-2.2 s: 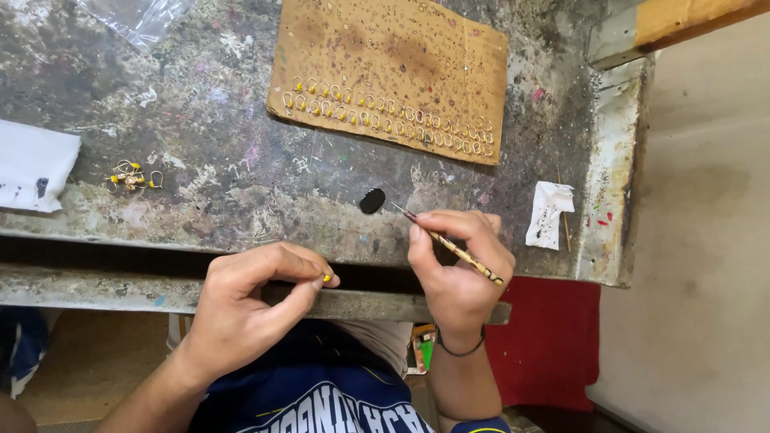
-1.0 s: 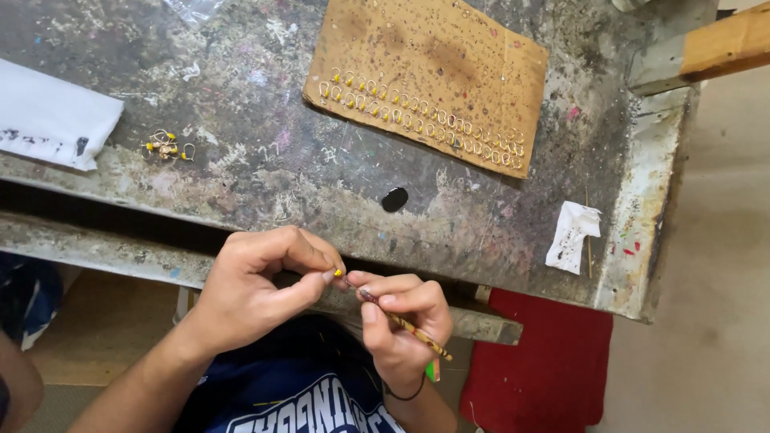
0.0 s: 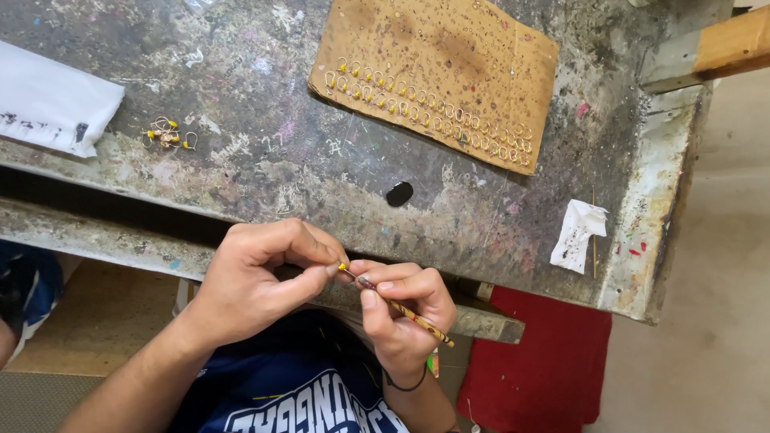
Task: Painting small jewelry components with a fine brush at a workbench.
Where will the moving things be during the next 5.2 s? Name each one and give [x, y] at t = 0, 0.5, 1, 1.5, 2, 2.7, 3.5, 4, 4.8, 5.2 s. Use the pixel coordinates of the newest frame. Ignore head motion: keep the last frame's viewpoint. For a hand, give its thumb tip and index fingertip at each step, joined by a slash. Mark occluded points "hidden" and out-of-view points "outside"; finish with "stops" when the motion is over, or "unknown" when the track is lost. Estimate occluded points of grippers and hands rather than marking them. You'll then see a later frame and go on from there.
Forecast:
fine paintbrush with patterned handle: [401, 308] [401, 309] [401, 309] [401, 309] [401, 308] [515, 341] [570, 343] [552, 338] [555, 337] [552, 328]
small gold earring with yellow bead: [342, 267] [342, 266] [342, 267] [342, 267] [342, 268] [352, 283] [507, 128] [509, 130] [498, 128] [498, 128]
left hand: [334, 268]/[328, 272] [333, 268]/[327, 272] [334, 269]/[328, 273] [334, 268]/[328, 272] [333, 269]/[328, 271] [348, 278]/[350, 282] [515, 116]/[509, 123] [507, 110]/[506, 123] [274, 125]/[286, 100] [170, 156]/[181, 124]
right hand: [367, 288]/[385, 294] [367, 289]/[385, 295] [369, 289]/[387, 295] [367, 290]/[385, 295] [369, 289]/[386, 294] [485, 295]/[504, 304] [555, 310]/[565, 312] [537, 313]/[542, 316] [541, 309]/[548, 312] [540, 300]/[547, 304]

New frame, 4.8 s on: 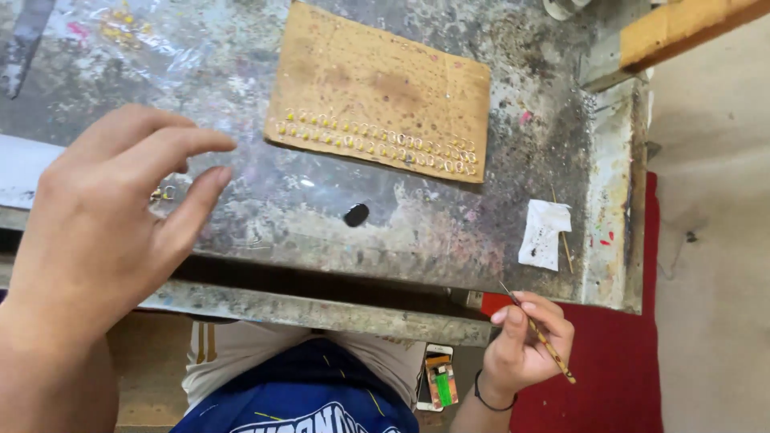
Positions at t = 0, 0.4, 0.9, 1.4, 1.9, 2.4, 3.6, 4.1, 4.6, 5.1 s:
tangled bunch of yellow-beaded earrings: [161, 194] [169, 192] [203, 196] [235, 200] [207, 203] hidden hidden hidden hidden hidden
small clump of gold and yellow earrings: hidden hidden hidden [232, 200] [257, 208] stops
left hand: [226, 167]/[232, 147] [157, 206]/[164, 178] [238, 203]/[251, 189] [238, 209]/[231, 187] [187, 209]/[204, 193] [176, 209]/[182, 193] [232, 197]/[223, 198] [223, 198]/[227, 185] [192, 211]/[204, 193] [217, 205]/[213, 205]

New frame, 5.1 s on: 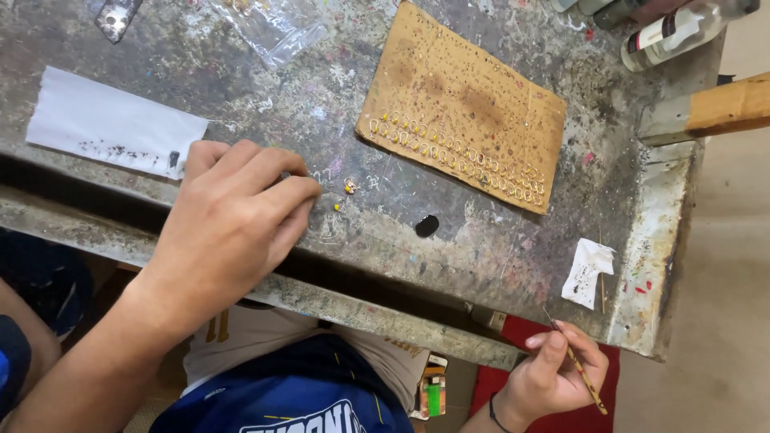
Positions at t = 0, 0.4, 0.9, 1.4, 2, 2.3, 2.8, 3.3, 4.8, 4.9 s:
fine paintbrush with patterned handle: [574, 360] [576, 362] [577, 362] [576, 360] [576, 361] [527, 313] [500, 263] [500, 263] [439, 335] [439, 334]
small gold earring with yellow bead: [337, 207] [338, 208] [339, 209] [356, 208] [377, 266] [387, 292] [396, 296] [392, 291] [385, 292] [385, 292]
left hand: [316, 194]/[314, 194] [351, 184]/[368, 188] [351, 212]/[341, 197] [342, 195]/[348, 204] [354, 250]/[363, 248] [382, 301]/[383, 301] [392, 296]/[396, 300] [385, 292]/[389, 294] [379, 294]/[374, 297] [379, 293]/[376, 296]
right hand: [563, 332]/[568, 336] [564, 333]/[569, 336] [564, 333]/[568, 335] [564, 331]/[568, 334] [556, 333]/[562, 334] [502, 291]/[505, 289] [476, 247]/[477, 246] [475, 247]/[477, 245] [407, 312]/[422, 318] [406, 312]/[421, 318]

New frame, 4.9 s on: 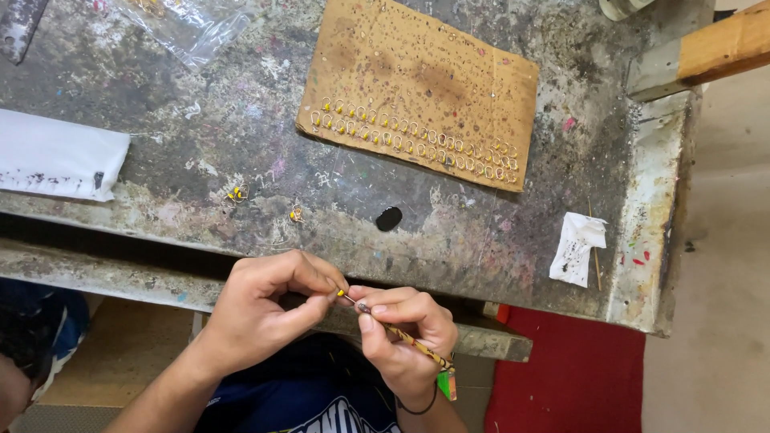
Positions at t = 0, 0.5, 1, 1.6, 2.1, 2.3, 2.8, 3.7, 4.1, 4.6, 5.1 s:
fine paintbrush with patterned handle: [398, 332] [398, 331] [398, 332] [398, 331] [397, 330] [398, 331] [472, 324] [457, 258] [405, 348] [398, 334] [397, 335]
right hand: [362, 312]/[378, 317] [361, 312]/[376, 316] [360, 310]/[375, 316] [361, 311]/[376, 314] [361, 310]/[377, 314] [361, 308]/[377, 313] [426, 296]/[436, 296] [428, 236]/[427, 238] [372, 323]/[392, 327] [361, 309]/[379, 318] [361, 307]/[376, 317]

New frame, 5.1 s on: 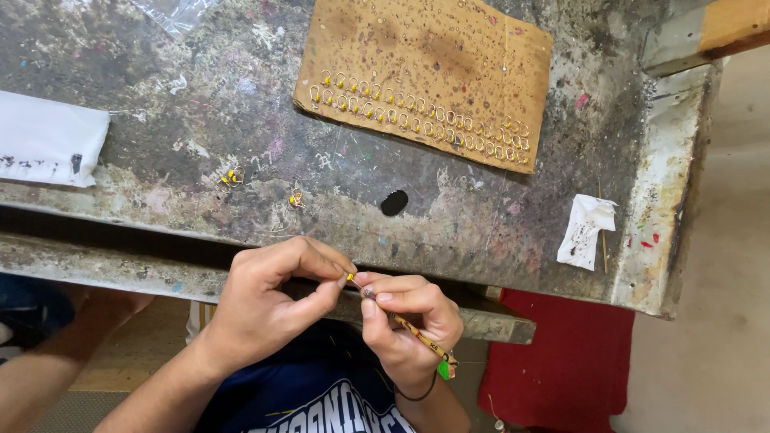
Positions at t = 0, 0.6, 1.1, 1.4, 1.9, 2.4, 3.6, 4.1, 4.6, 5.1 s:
fine paintbrush with patterned handle: [404, 324] [404, 323] [404, 324] [402, 327] [401, 323] [401, 322] [467, 249] [464, 244] [468, 333] [405, 323]
right hand: [366, 296]/[382, 306] [367, 297]/[382, 307] [364, 297]/[380, 306] [366, 300]/[382, 307] [364, 298]/[380, 305] [365, 295]/[381, 306] [436, 226]/[440, 232] [432, 223]/[434, 227] [431, 302]/[442, 295] [367, 303]/[385, 309]

